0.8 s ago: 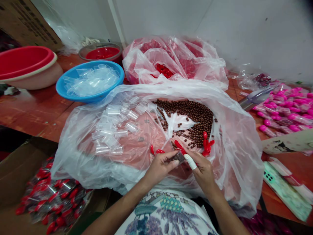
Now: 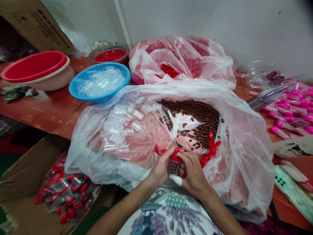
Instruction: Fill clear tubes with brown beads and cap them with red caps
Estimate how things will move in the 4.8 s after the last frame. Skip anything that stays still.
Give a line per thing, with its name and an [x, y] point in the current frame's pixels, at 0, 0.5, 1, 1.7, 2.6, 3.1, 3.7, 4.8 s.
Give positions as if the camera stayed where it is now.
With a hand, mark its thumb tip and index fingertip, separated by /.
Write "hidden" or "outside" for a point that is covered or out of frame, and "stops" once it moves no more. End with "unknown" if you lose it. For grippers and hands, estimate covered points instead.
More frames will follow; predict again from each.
clear plastic tube: [174, 167] [174, 170] [159, 164] hidden [162, 161] stops
red cap: [176, 158] [175, 161] [160, 154] hidden [161, 151] stops
clear plastic tube: hidden hidden hidden [169, 154] [194, 129] [202, 135] [205, 136] [188, 154]
left hand: [174, 148]/[183, 152] [175, 153]/[184, 156] [139, 135]/[144, 127] [166, 159]/[165, 155] [197, 130]/[196, 129] [202, 133]/[202, 132] [206, 135]/[206, 133] [187, 157]/[188, 151]
right hand: [179, 172]/[178, 155] [179, 172]/[174, 155] [160, 171]/[160, 151] [175, 158]/[173, 154] [199, 169]/[192, 159] [204, 168]/[198, 157] [208, 168]/[203, 157] [199, 155]/[200, 147]

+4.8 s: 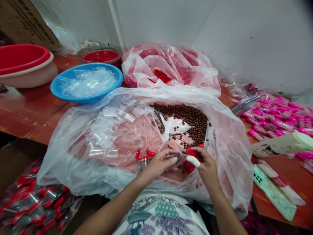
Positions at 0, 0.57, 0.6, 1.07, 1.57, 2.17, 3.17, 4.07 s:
clear plastic tube: [179, 157] [178, 157] [177, 157] [174, 166] [174, 166] [179, 178] [172, 177] [154, 150]
red cap: [191, 152] [182, 154] [181, 153] [176, 157] [178, 156] [181, 168] [173, 166] [153, 143]
left hand: [178, 160]/[179, 154] [178, 159]/[180, 151] [178, 160]/[180, 151] [175, 149]/[178, 153] [172, 149]/[177, 149] [178, 160]/[184, 158] [170, 160]/[176, 156] [142, 169]/[140, 153]
right hand: [190, 157]/[190, 150] [180, 167]/[182, 150] [178, 169]/[182, 150] [172, 169]/[176, 152] [183, 167]/[183, 154] [177, 182]/[180, 164] [168, 184]/[171, 161] [152, 176]/[152, 157]

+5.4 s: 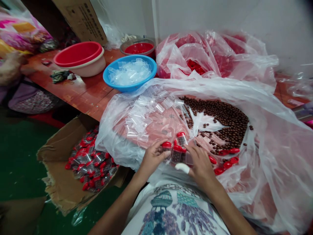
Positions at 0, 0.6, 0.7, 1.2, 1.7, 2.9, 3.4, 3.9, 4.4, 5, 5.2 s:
clear plastic tube: [177, 156] [181, 158] [181, 159] [179, 161] [182, 165] [175, 164] [183, 160] [184, 162] [182, 160] [183, 164] [177, 166]
red cap: [178, 148] [182, 152] [182, 153] [179, 155] [180, 158] [175, 154] [184, 152] [185, 153] [184, 152] [184, 157] [180, 156]
bead-filled tube with red cap: [166, 149] [162, 143] [164, 143] [161, 145] stops
bead-filled tube with red cap: hidden [173, 153] [168, 149] stops
left hand: [170, 153]/[168, 141] [177, 155]/[178, 142] [172, 151]/[173, 140] [180, 148]/[185, 145] [182, 152]/[192, 152] [173, 148]/[182, 151] [188, 167]/[190, 159] [189, 171]/[192, 160] [186, 169]/[184, 146] [183, 166]/[181, 147] [175, 153]/[183, 150]
right hand: [183, 162]/[184, 147] [183, 162]/[184, 150] [183, 164]/[184, 152] [187, 163]/[183, 153] [185, 166]/[187, 148] [178, 171]/[178, 150] [186, 165]/[188, 143] [196, 169]/[184, 145] [190, 168]/[186, 149] [181, 170]/[184, 153] [176, 174]/[180, 151]

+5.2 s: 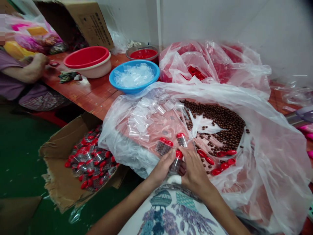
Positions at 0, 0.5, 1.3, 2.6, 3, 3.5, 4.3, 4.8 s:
clear plastic tube: [181, 142] [181, 143] [170, 147] hidden hidden hidden hidden hidden
red cap: [180, 135] [179, 136] [169, 140] hidden hidden hidden hidden hidden
clear plastic tube: hidden hidden hidden [187, 162] [188, 161] [202, 148] [218, 133] [229, 131]
left hand: [175, 150]/[183, 148] [165, 146]/[161, 142] [170, 151]/[165, 139] [114, 136]/[110, 131] [189, 165]/[190, 157] [205, 148]/[204, 142] [223, 134]/[223, 132] [235, 134]/[234, 129]
right hand: [175, 172]/[180, 149] [185, 147]/[183, 137] [177, 157]/[172, 142] [206, 160]/[202, 154] [189, 169]/[190, 163] [206, 159]/[207, 150] [239, 170]/[233, 156] [237, 169]/[232, 156]

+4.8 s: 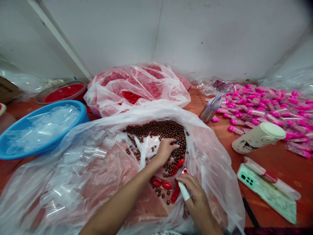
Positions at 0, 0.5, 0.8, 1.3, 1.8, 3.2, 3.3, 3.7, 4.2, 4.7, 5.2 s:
clear plastic tube: [175, 145] [178, 148] [172, 158] [150, 167] [142, 181] [153, 190] [153, 189] [149, 200] [143, 196] [144, 204] [142, 208]
red cap: hidden hidden hidden hidden [160, 184] [160, 178] [161, 177] [154, 186] [152, 181] [150, 187] [147, 193]
left hand: [179, 146]/[178, 140] [180, 150]/[179, 143] [170, 162]/[169, 152] [150, 177]/[151, 163] [138, 189]/[142, 174] [149, 198]/[153, 181] [149, 197]/[153, 181] [139, 182]/[158, 186] [137, 183]/[150, 175] [133, 185]/[153, 196] [139, 188]/[148, 203]
right hand: [187, 191]/[176, 180] [186, 192]/[176, 180] [187, 188]/[179, 177] [175, 183]/[167, 178] [160, 191]/[158, 184] [154, 200]/[153, 177] [151, 203]/[153, 177] [147, 211]/[146, 187] [159, 193]/[160, 180] [143, 220]/[145, 185] [142, 218]/[139, 192]

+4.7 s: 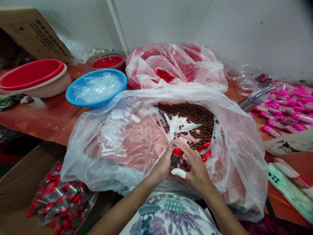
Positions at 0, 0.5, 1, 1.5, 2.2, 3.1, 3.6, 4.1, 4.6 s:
clear plastic tube: [175, 161] [172, 164] [171, 162] [173, 160] [164, 165] stops
red cap: [178, 152] [175, 156] [174, 153] [176, 153] [166, 156] [164, 157] [164, 157] [164, 157] hidden
clear plastic tube: hidden hidden hidden hidden hidden [164, 124] [188, 129] [205, 134] [207, 134]
left hand: [169, 144]/[184, 157] [174, 148]/[180, 160] [172, 149]/[179, 150] [180, 161]/[174, 142] [152, 137]/[153, 131] [166, 127]/[165, 121] [188, 134]/[192, 132] [206, 134]/[207, 131] [208, 134]/[207, 130]
right hand: [175, 170]/[180, 147] [173, 169]/[175, 150] [173, 167]/[174, 148] [175, 167]/[176, 148] [165, 169]/[167, 151] [217, 159]/[212, 151] [215, 161]/[209, 152] [216, 161]/[208, 150] [217, 159]/[209, 149]

